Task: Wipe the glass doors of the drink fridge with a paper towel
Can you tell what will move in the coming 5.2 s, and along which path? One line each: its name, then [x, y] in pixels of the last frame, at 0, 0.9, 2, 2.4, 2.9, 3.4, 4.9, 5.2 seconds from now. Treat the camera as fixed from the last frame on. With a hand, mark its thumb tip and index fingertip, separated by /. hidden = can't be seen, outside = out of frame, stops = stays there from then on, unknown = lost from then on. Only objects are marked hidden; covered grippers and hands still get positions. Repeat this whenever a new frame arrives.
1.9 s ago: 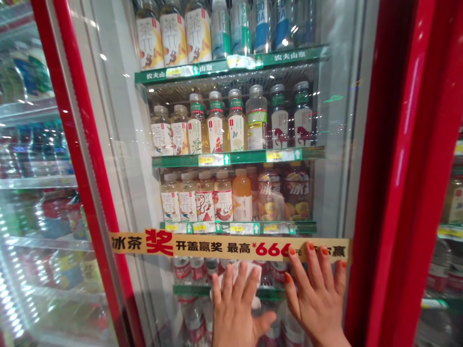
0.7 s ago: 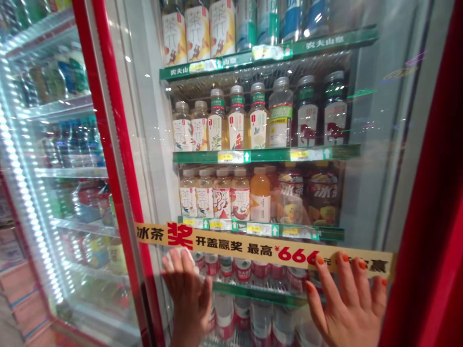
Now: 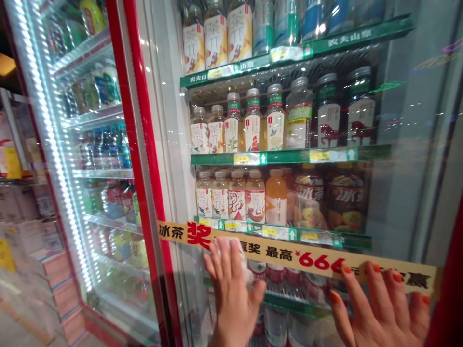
white paper towel: [231, 258] [212, 244] [272, 254] [245, 227] [275, 215] [322, 212] [201, 245] [222, 286]
left hand: [251, 279]/[227, 246] [236, 259]/[213, 235] [303, 298]/[275, 241] [284, 258]/[255, 212] [327, 270]/[289, 207] [369, 269]/[340, 201] [230, 257]/[201, 234] [248, 297]/[231, 271]
right hand: [329, 294]/[349, 272] [330, 293]/[350, 272] [330, 292]/[351, 272] [340, 291]/[364, 272] stops

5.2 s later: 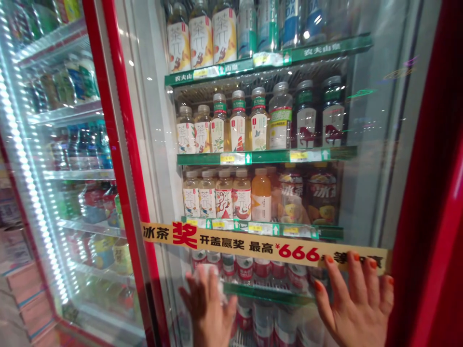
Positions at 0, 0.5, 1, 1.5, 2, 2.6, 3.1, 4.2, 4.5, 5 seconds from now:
white paper towel: [208, 283] [197, 273] [202, 258] [216, 261] [205, 281] [205, 291] [243, 277] [274, 219] [230, 192] [291, 242]
left hand: [234, 292]/[216, 268] [228, 280]/[204, 258] [232, 269]/[209, 242] [247, 271]/[229, 241] [226, 285]/[217, 261] [229, 296]/[220, 268] [264, 303]/[262, 265] [295, 250]/[295, 208] [239, 210]/[250, 184] [285, 247]/[316, 236]
right hand: [313, 279]/[331, 260] [315, 280]/[331, 259] [314, 280]/[331, 259] [313, 280]/[330, 259] [317, 284]/[331, 261] [293, 262]/[303, 239] [294, 263]/[306, 240] [295, 265]/[308, 242] [293, 263]/[307, 241] [299, 276]/[344, 265]

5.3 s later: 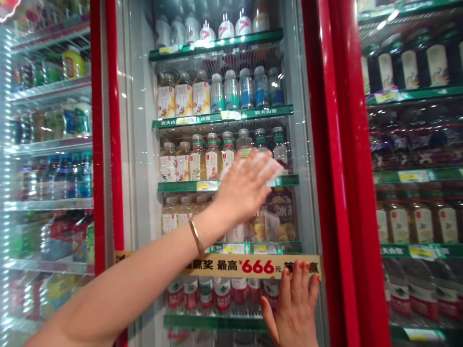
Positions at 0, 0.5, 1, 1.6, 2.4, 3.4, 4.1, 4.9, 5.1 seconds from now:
white paper towel: [257, 171] [269, 163] [288, 182] [224, 223] [144, 287] [137, 290] [208, 299] [162, 285] [215, 286]
left hand: [265, 197]/[276, 173] [282, 195]/[296, 169] [302, 214]/[311, 182] [233, 244]/[235, 212] [170, 286]/[153, 265] [176, 295]/[148, 283] [234, 312]/[211, 277] [192, 298]/[174, 277] [239, 305]/[221, 268]
right hand: [264, 291]/[286, 271] [271, 295]/[286, 278] [273, 296]/[286, 280] [257, 263]/[262, 238] [238, 255]/[239, 229] [238, 254]/[240, 229] [260, 311]/[266, 286] stops

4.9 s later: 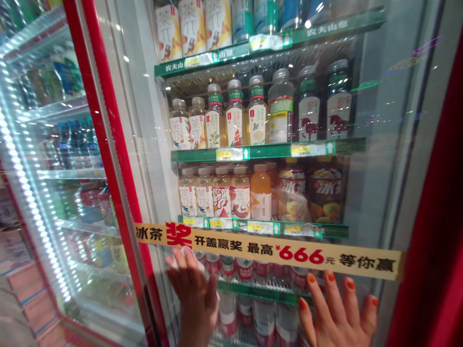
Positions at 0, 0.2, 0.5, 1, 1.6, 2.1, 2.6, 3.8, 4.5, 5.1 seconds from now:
white paper towel: [185, 262] [245, 270] [204, 274] [212, 281] [258, 287] [365, 224] [346, 221] [264, 245] [351, 189] [257, 228]
left hand: [217, 275]/[197, 256] [274, 292]/[252, 252] [232, 286]/[216, 263] [231, 284]/[219, 264] [290, 338]/[244, 282] [203, 264]/[187, 247] [209, 264]/[192, 247] [200, 263]/[187, 246] [198, 263]/[188, 246] [195, 262]/[189, 245]
right hand: [300, 297]/[313, 280] [300, 298]/[312, 279] [299, 298]/[312, 280] [303, 297]/[312, 280] [291, 318]/[301, 303] [293, 233]/[349, 213] [299, 238]/[330, 210] [247, 279]/[239, 239] [285, 219]/[311, 178] [232, 265]/[234, 224]

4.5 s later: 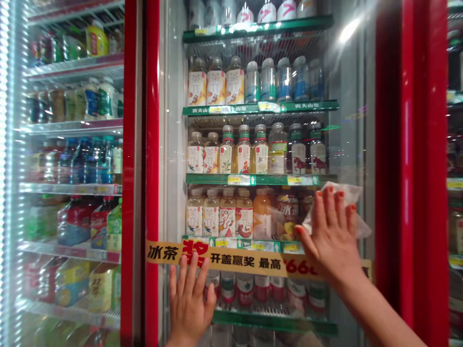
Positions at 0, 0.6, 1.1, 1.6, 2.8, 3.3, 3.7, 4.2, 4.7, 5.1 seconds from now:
white paper towel: [336, 212] [270, 243] [250, 256] [293, 274] [360, 282] [335, 300] [317, 313] [316, 306] [313, 280] [259, 278]
left hand: [211, 282]/[208, 262] [206, 283]/[207, 262] [208, 284]/[207, 264] [211, 283]/[209, 265] [229, 281]/[223, 260] [222, 281]/[221, 262] [229, 280]/[224, 261] [227, 281]/[224, 261] [224, 283]/[223, 261] [220, 288]/[220, 263]
right hand: [291, 236]/[310, 203] [249, 280]/[253, 239] [234, 289]/[237, 246] [266, 299]/[278, 261] [323, 295]/[333, 268] unknown

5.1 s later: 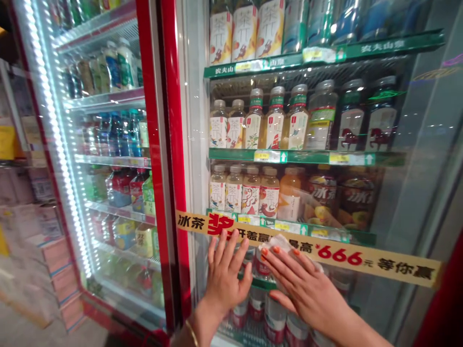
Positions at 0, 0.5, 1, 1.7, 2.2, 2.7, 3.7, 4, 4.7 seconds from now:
white paper towel: [286, 258] [260, 231] [277, 205] hidden hidden outside outside outside outside
left hand: [244, 260]/[245, 240] [228, 239]/[225, 218] [223, 206]/[220, 182] [235, 160]/[238, 135] unknown
right hand: [270, 282]/[264, 250] [248, 261]/[244, 227] [259, 238]/[252, 200] unknown

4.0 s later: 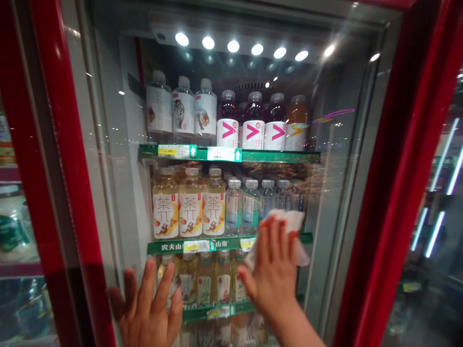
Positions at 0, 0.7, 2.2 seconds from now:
white paper towel: [279, 239] [307, 257] [273, 195]
left hand: [175, 282]/[171, 268] [176, 283]/[170, 269] [169, 295]/[154, 279]
right hand: [245, 277]/[264, 234] [271, 268]/[289, 240] [221, 229]/[232, 193]

